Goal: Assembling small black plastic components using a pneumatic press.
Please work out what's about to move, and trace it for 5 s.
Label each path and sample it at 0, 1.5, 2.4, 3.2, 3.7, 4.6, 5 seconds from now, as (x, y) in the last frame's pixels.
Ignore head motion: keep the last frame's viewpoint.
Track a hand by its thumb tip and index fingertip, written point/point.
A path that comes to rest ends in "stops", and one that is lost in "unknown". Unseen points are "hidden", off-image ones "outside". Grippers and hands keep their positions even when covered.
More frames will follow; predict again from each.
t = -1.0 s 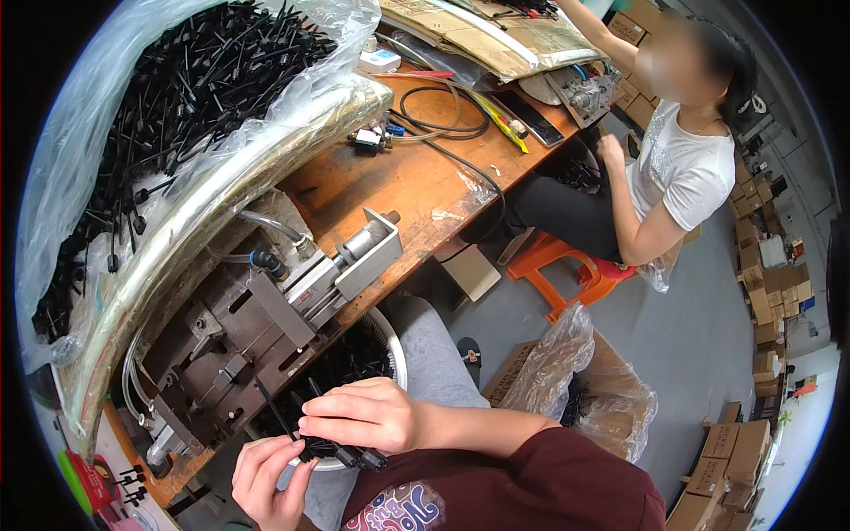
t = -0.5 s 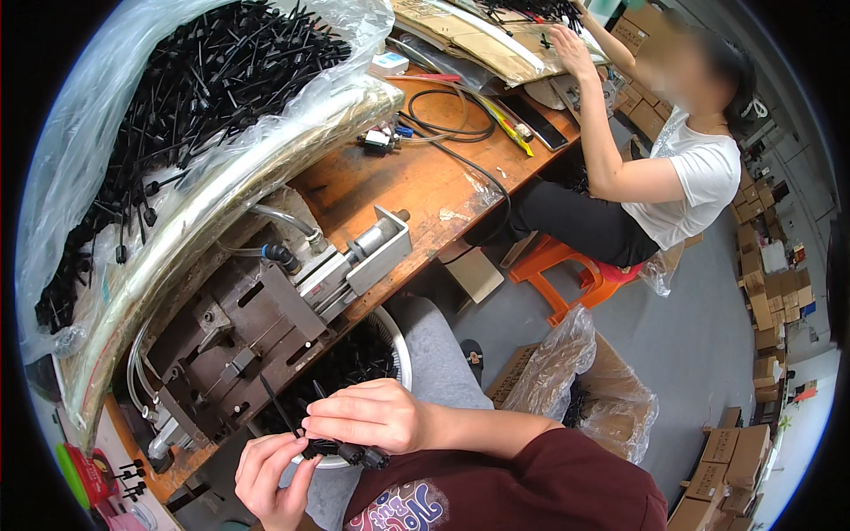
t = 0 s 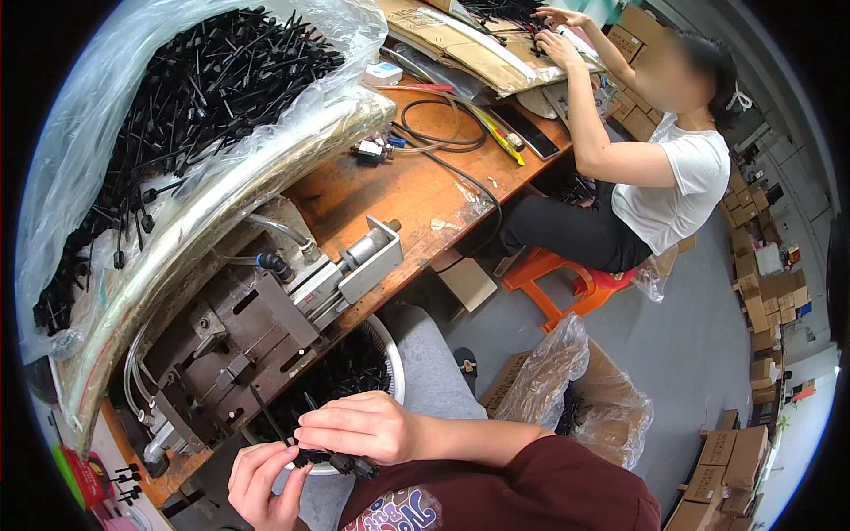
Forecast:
black plastic stem with knob: (275, 422) (247, 367) hidden hidden hidden hidden hidden
bunch of black plastic stems: (335, 459) (369, 442) (330, 450) (357, 429) (350, 447) hidden hidden
black plastic stem with knob: hidden hidden hidden hidden hidden (337, 425) (304, 385)
left hand: (309, 468)/(287, 452) (284, 416)/(269, 401) (335, 479)/(306, 453) (283, 413)/(267, 396) (341, 480)/(302, 440) (281, 414)/(267, 398) (282, 415)/(267, 400)
right hand: (326, 451)/(301, 431) (333, 432)/(322, 420) (311, 427)/(284, 415) (332, 409)/(319, 399) (326, 415)/(295, 399) (357, 495)/(317, 358) (315, 426)/(303, 409)

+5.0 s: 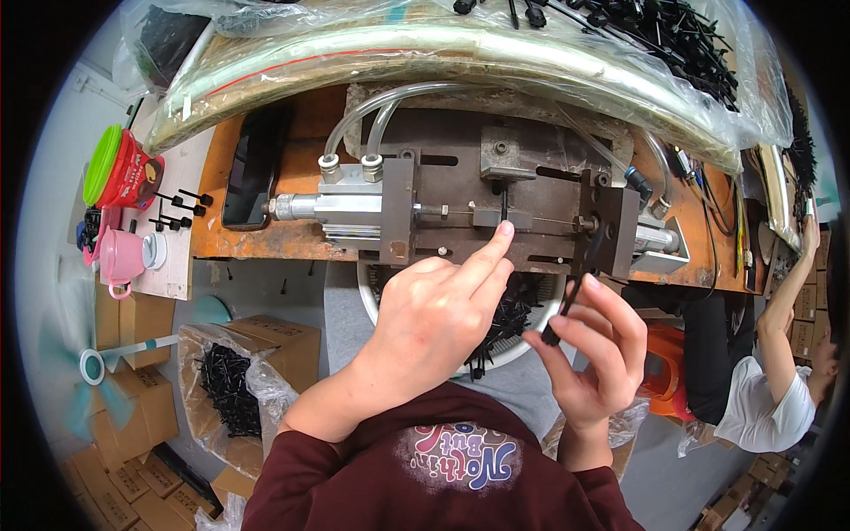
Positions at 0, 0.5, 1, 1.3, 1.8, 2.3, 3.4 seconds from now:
black plastic stem with knob: (570, 299) (505, 224) (509, 223) (473, 301) hidden hidden hidden
left hand: (489, 295)/(497, 271) (481, 385)/(483, 359) unknown
right hand: (527, 336)/(555, 320) (502, 286)/(505, 269) (500, 280)/(506, 270) (475, 347)/(478, 338) (464, 344)/(463, 331) (442, 358)/(448, 328) (425, 375)/(431, 346)

